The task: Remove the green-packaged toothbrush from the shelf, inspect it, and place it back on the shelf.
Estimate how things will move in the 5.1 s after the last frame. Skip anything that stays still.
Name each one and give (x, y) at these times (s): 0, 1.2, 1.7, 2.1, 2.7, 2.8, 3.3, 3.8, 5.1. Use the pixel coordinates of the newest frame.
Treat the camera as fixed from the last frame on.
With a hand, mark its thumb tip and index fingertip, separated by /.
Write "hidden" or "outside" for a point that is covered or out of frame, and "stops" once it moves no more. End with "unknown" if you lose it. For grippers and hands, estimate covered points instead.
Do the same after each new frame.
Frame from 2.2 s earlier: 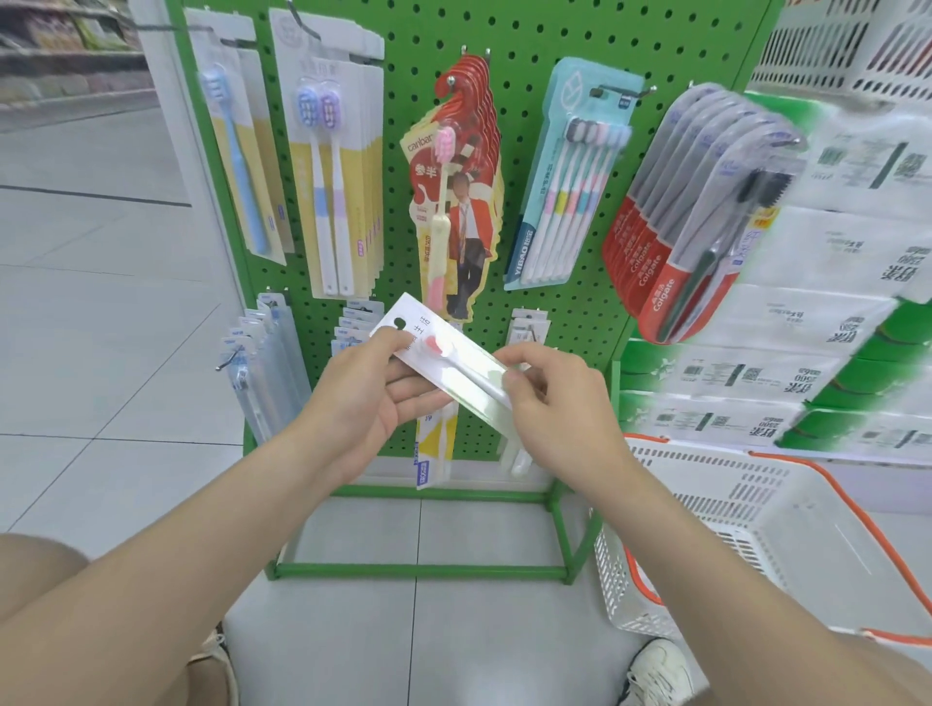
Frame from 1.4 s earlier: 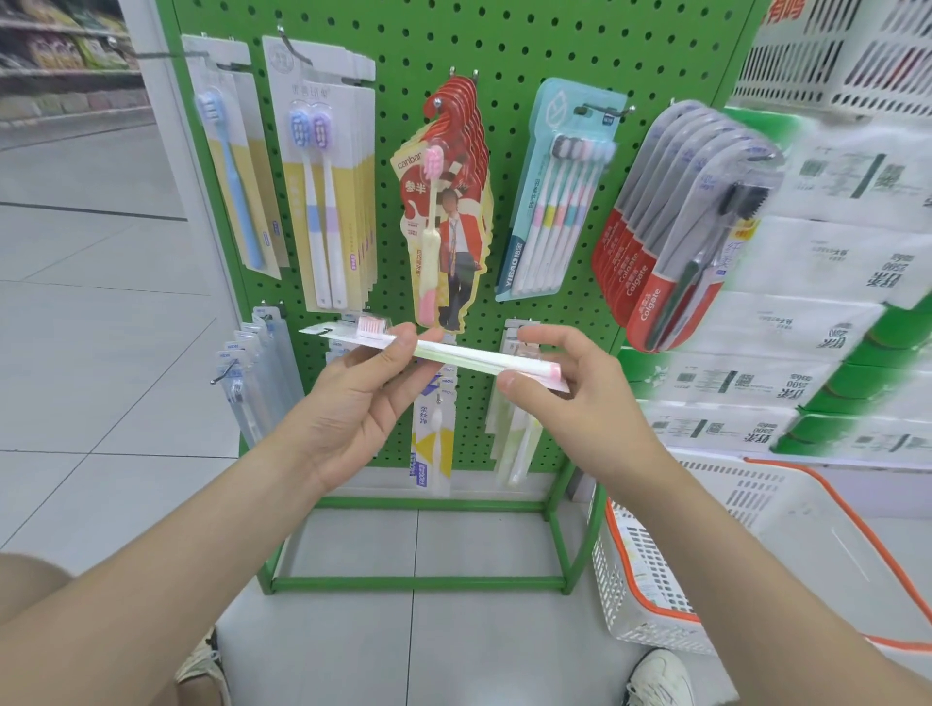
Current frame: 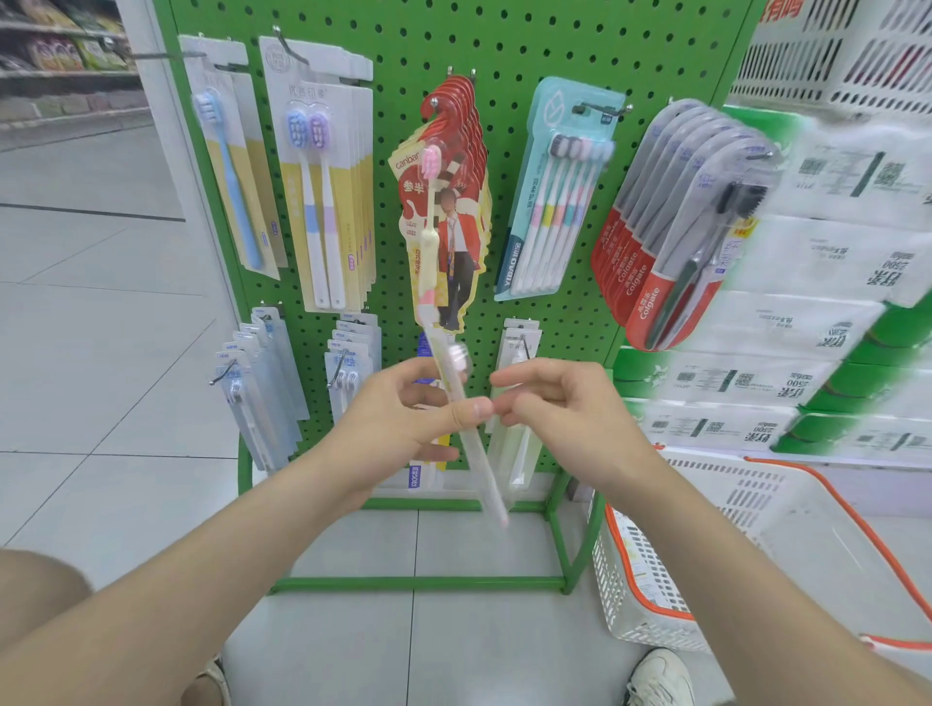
green-packaged toothbrush with coral bristles: (466, 422) (501, 458) (469, 361) (434, 348) (447, 363) (459, 380) (494, 412) (528, 423) (535, 370)
left hand: (487, 405)/(466, 379) (471, 436)/(485, 414) (388, 371)/(412, 348) (386, 340)/(416, 339) (421, 335)/(427, 346) (433, 340)/(430, 354) (461, 390)/(464, 379) (497, 401)/(511, 393) (522, 393)/(511, 350)
right hand: (512, 401)/(494, 373) (495, 380)/(483, 389) (580, 366)/(560, 365) (551, 352)/(517, 349) (556, 393)/(532, 406) (549, 392)/(533, 407) (511, 404)/(497, 389) (570, 350)/(554, 343) (567, 360)/(536, 346)

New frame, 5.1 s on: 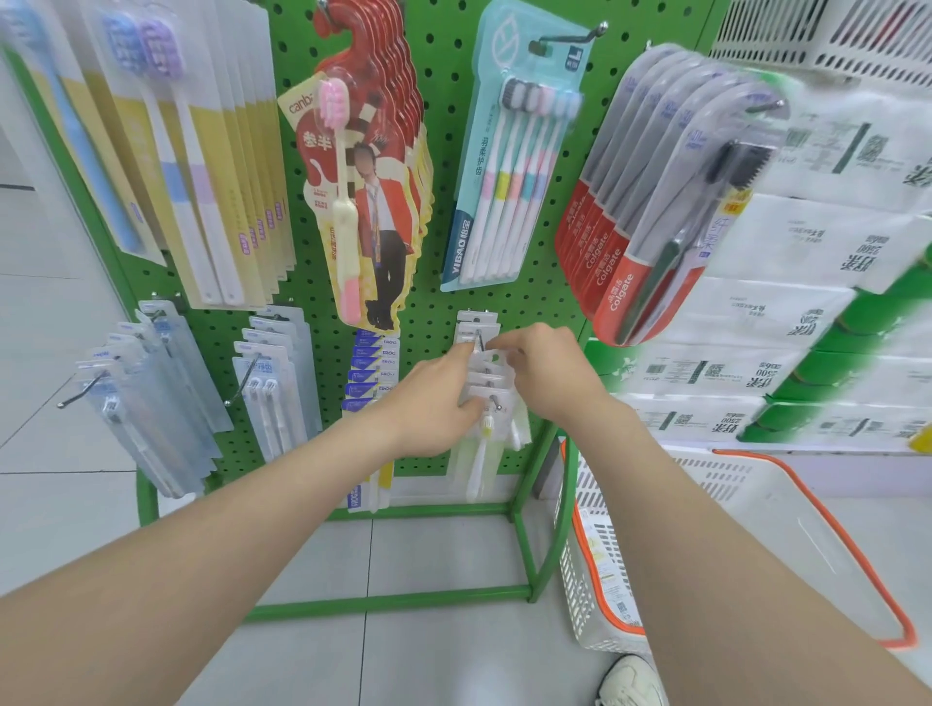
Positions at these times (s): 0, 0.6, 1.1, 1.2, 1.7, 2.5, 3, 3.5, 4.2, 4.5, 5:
green-packaged toothbrush with pink bristles: hidden (490, 365) (503, 398) (510, 402) (554, 479) (434, 395) (394, 369) (354, 343) (357, 337) (359, 350) (439, 455)
left hand: (476, 400)/(465, 348) (484, 403)/(482, 339) (478, 408)/(471, 343) (479, 405)/(468, 346) (468, 411)/(487, 378) (367, 365)/(386, 365) (317, 362)/(329, 353) (346, 342)/(364, 329) (340, 347)/(358, 334) (357, 357)/(365, 345) (431, 440)/(421, 429)
right hand: (529, 359)/(493, 343) (496, 335)/(488, 321) (518, 337)/(513, 344) (531, 354)/(527, 352) (581, 399)/(554, 374) (464, 385)/(454, 365) (498, 377)/(483, 354) (464, 375)/(463, 326) (481, 362)/(464, 351) (471, 397)/(461, 375) (458, 390)/(439, 402)

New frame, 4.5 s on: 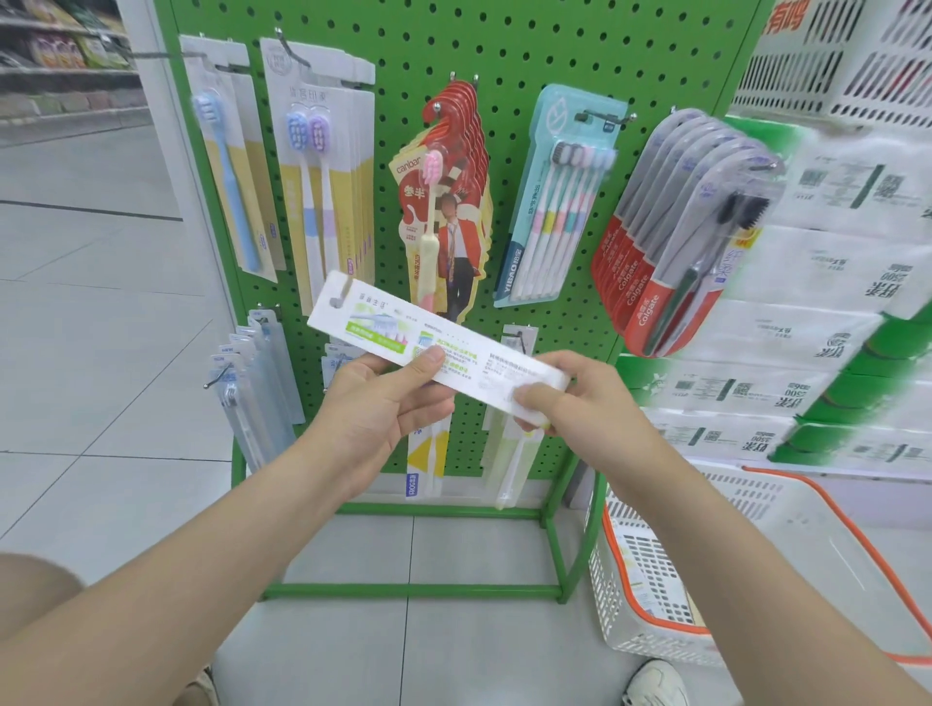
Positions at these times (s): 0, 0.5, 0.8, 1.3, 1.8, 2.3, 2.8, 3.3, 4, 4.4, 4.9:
green-packaged toothbrush with pink bristles: (437, 349) (497, 434) (502, 433) (496, 472) (495, 466) (514, 456) (505, 478) (544, 468) (573, 380) (564, 398) (531, 361)
left hand: (439, 354)/(440, 346) (493, 420)/(483, 414) (481, 400)/(485, 419) (451, 350)/(484, 367) (448, 354)/(479, 372) (469, 372)/(473, 395) (474, 371)/(481, 382) (523, 368)/(520, 385) (543, 399)/(524, 342) (538, 384)/(530, 349) (541, 377)/(515, 334)
right hand: (523, 390)/(515, 373) (513, 384)/(497, 393) (519, 385)/(502, 403) (502, 408)/(488, 422) (504, 404)/(494, 407) (479, 424)/(474, 431) (502, 383)/(483, 403) (550, 377)/(530, 364) (599, 394)/(586, 367) (572, 365)/(556, 338) (561, 365)/(530, 347)

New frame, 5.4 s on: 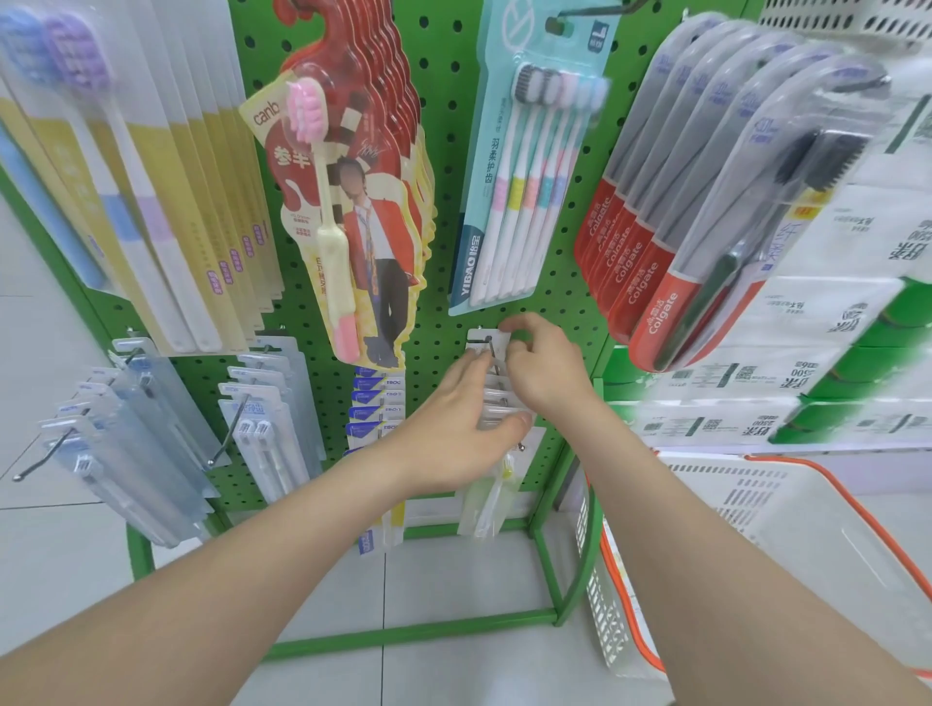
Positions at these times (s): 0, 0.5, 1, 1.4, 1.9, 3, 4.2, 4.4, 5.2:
green-packaged toothbrush with blue bristles: (489, 346) (493, 360) (567, 475) (581, 503) (555, 443) (492, 378) (411, 342) (504, 330) (515, 442)
left hand: (524, 413)/(486, 348) (523, 410)/(489, 345) (517, 413)/(487, 352) (504, 405)/(510, 376) (484, 389)/(496, 395) (430, 328)/(449, 349) (489, 363)/(458, 336) (488, 376)/(510, 367) (493, 371)/(524, 387)
right hand: (523, 346)/(502, 327) (510, 348)/(503, 342) (597, 414)/(582, 409) (616, 420)/(569, 365) (581, 365)/(564, 332) (622, 410)/(593, 365) (530, 431)/(517, 397) (530, 487)/(504, 418) (525, 475)/(527, 497)

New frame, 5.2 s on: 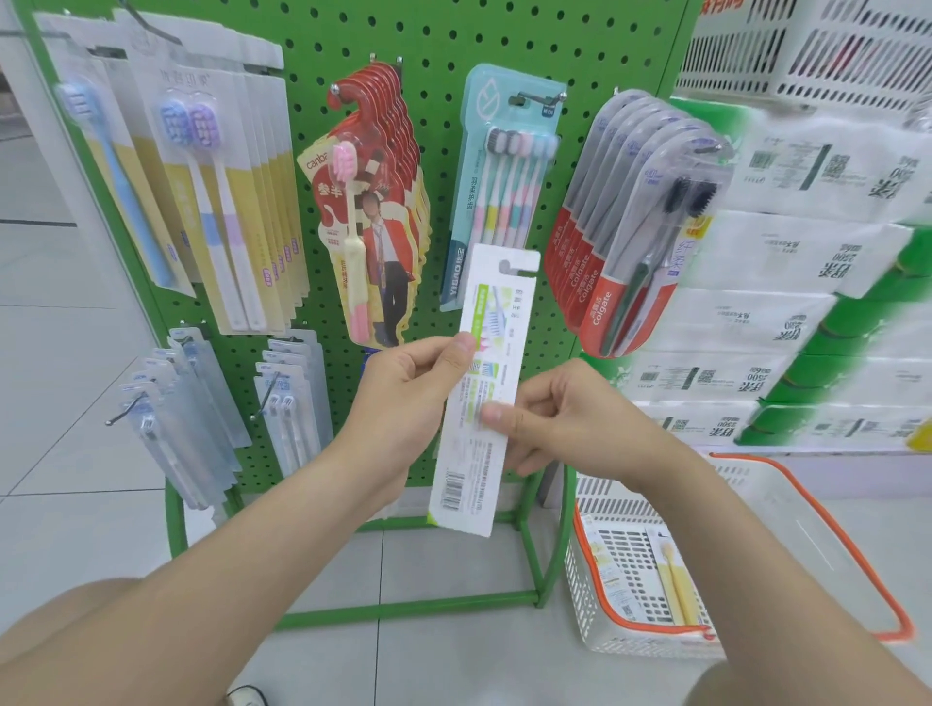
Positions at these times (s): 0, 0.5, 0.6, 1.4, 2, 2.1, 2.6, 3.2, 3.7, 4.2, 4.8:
green-packaged toothbrush with blue bristles: (482, 390) (502, 392) (503, 399) (503, 474) (507, 447) (514, 448) (499, 450) (575, 499) (515, 388) (480, 361) (479, 356)
left hand: (467, 340)/(490, 354) (498, 424)/(492, 379) (501, 431)/(499, 383) (477, 362)/(508, 374) (486, 351)/(478, 344) (484, 351)/(486, 351) (474, 360)/(484, 370) (479, 402)/(473, 359) (491, 405)/(477, 358) (484, 397)/(478, 371) (477, 386)/(462, 377)
right hand: (489, 415)/(493, 437) (520, 359)/(517, 389) (519, 362)/(518, 395) (532, 354)/(521, 395) (485, 417)/(485, 365) (502, 402)/(478, 382) (524, 366)/(501, 345) (567, 415)/(550, 400) (531, 362)/(508, 336) (492, 344)/(479, 333) (506, 345)/(498, 344)

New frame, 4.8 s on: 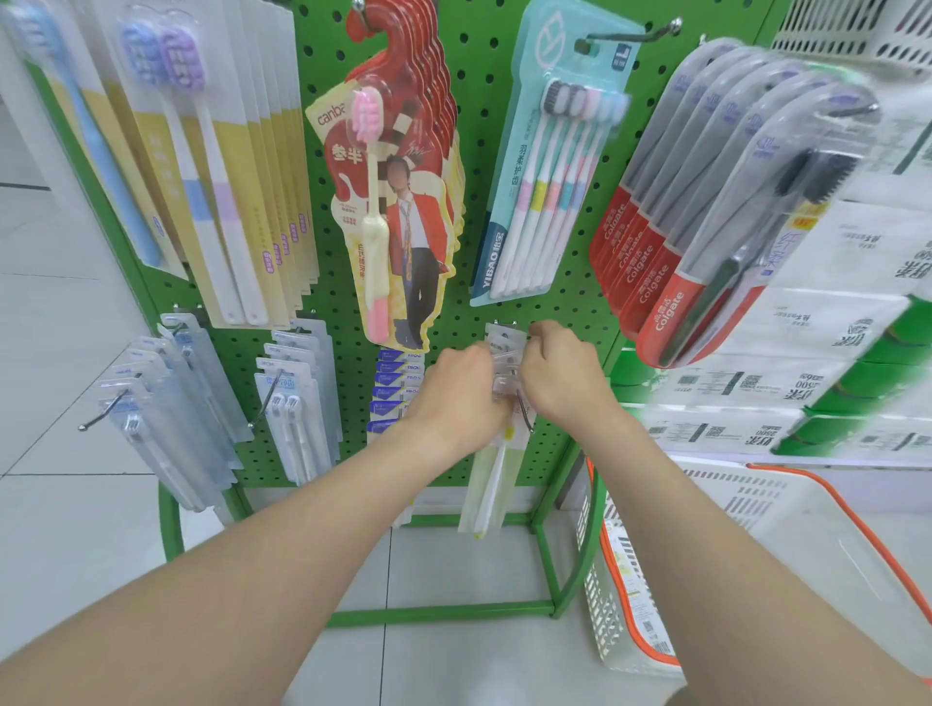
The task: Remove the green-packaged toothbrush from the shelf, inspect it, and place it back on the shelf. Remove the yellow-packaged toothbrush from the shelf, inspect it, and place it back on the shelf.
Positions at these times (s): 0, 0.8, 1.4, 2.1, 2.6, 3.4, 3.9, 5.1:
yellow-packaged FROG toothbrush: (390, 437) (390, 437) (380, 487) (324, 519) (310, 562) (358, 572) (321, 575) (277, 451)
left hand: (508, 393)/(491, 382) (378, 443)/(363, 465) (372, 421)/(388, 418) (328, 421)/(347, 431) (320, 379)/(334, 372) (344, 401)/(377, 410) (300, 395)/(348, 390) (264, 386)/(267, 372)
right hand: (543, 347)/(532, 343) (489, 426)/(474, 429) (421, 417)/(412, 413) (426, 423)/(418, 401) (374, 417)/(371, 447) (413, 435)/(380, 474) (393, 460)/(383, 512) (446, 433)/(443, 394)

